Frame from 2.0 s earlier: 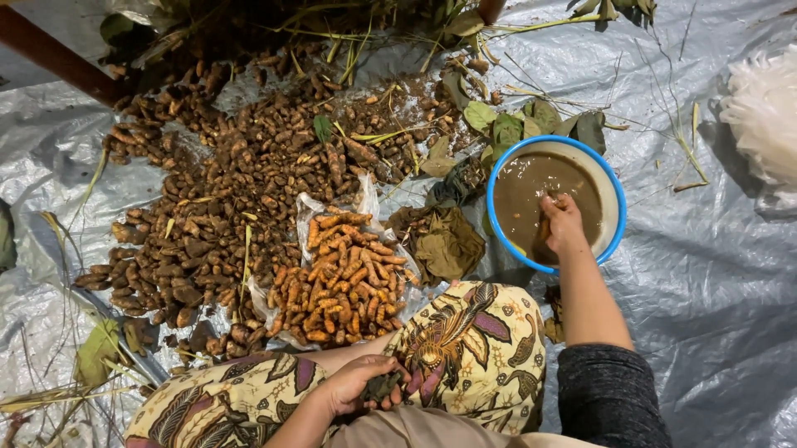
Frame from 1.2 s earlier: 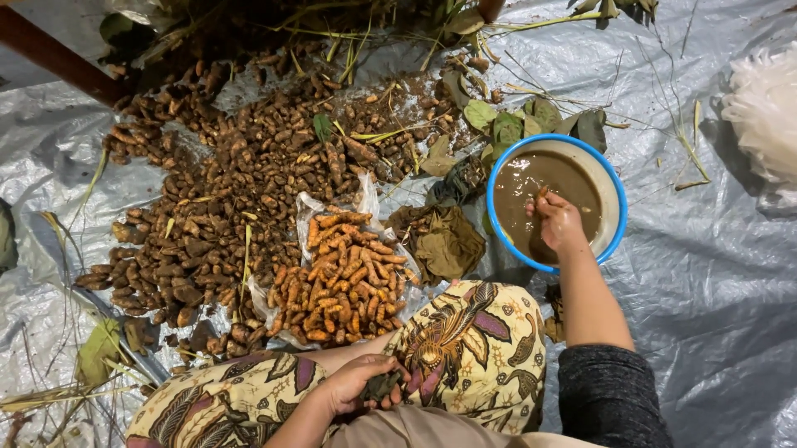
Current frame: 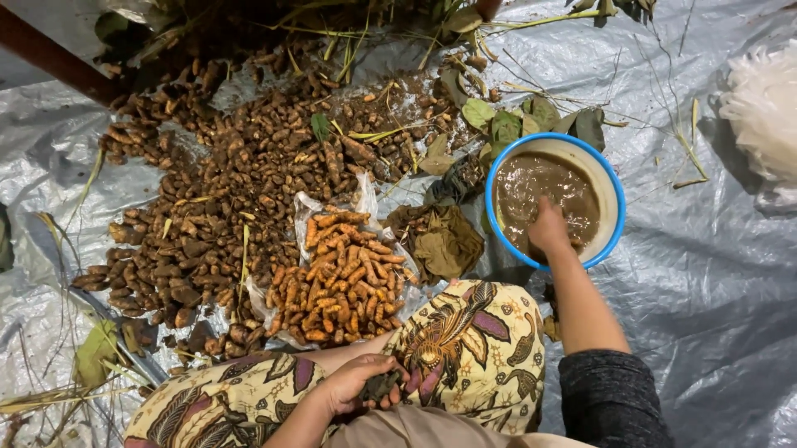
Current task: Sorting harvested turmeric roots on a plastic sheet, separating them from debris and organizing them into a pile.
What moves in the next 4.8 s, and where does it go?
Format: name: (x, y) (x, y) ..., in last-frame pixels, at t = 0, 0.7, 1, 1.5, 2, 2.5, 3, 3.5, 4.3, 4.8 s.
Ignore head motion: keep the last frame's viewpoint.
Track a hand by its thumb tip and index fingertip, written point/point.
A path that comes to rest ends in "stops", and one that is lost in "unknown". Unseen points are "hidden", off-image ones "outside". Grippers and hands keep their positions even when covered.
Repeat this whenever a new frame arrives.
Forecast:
handful of wet turmeric roots: (545, 203) (541, 210) (540, 214) (540, 219) (539, 224) (537, 218) (540, 217) hidden hidden hidden
right hand: (542, 230)/(542, 199) (549, 206)/(545, 185) (538, 207)/(564, 195) (526, 230)/(528, 217) (561, 184)/(548, 204) (544, 193)/(536, 191) (549, 194)/(544, 197) (513, 229)/(503, 194) (546, 183)/(539, 213) (554, 211)/(581, 196)

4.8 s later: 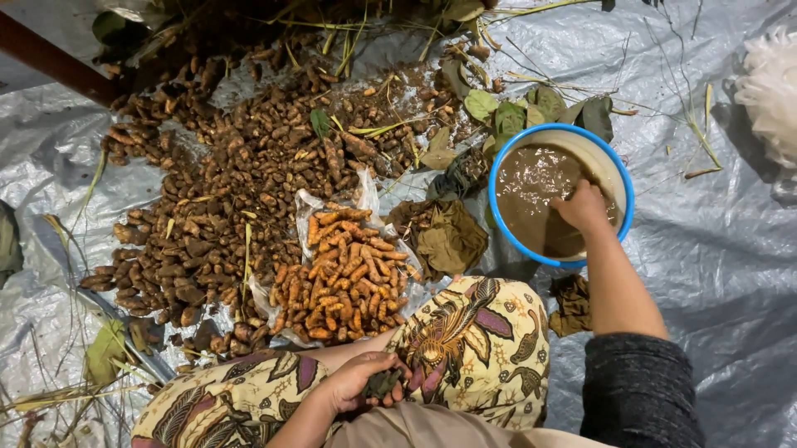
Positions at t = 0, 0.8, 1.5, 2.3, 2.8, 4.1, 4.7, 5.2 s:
handful of wet turmeric roots: hidden (515, 216) (530, 207) (547, 196) hidden hidden (533, 217) (556, 167)
right hand: (554, 202)/(581, 187) (522, 198)/(517, 213) (499, 202)/(515, 169) (548, 179)/(550, 177) (533, 211)/(561, 185) (496, 186)/(520, 158) (523, 202)/(533, 199) (553, 176)/(553, 156)

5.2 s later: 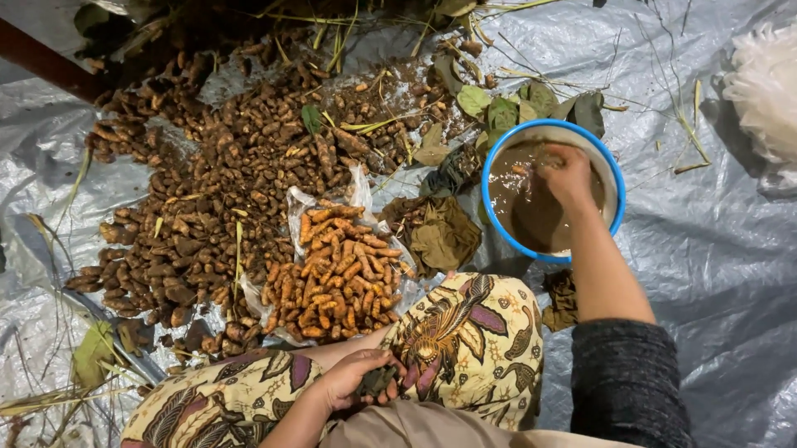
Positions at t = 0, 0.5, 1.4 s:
handful of wet turmeric roots: (548, 163) (548, 175) (550, 198)
right hand: (545, 172)/(545, 153) (506, 209)/(509, 181) (590, 169)/(555, 177)

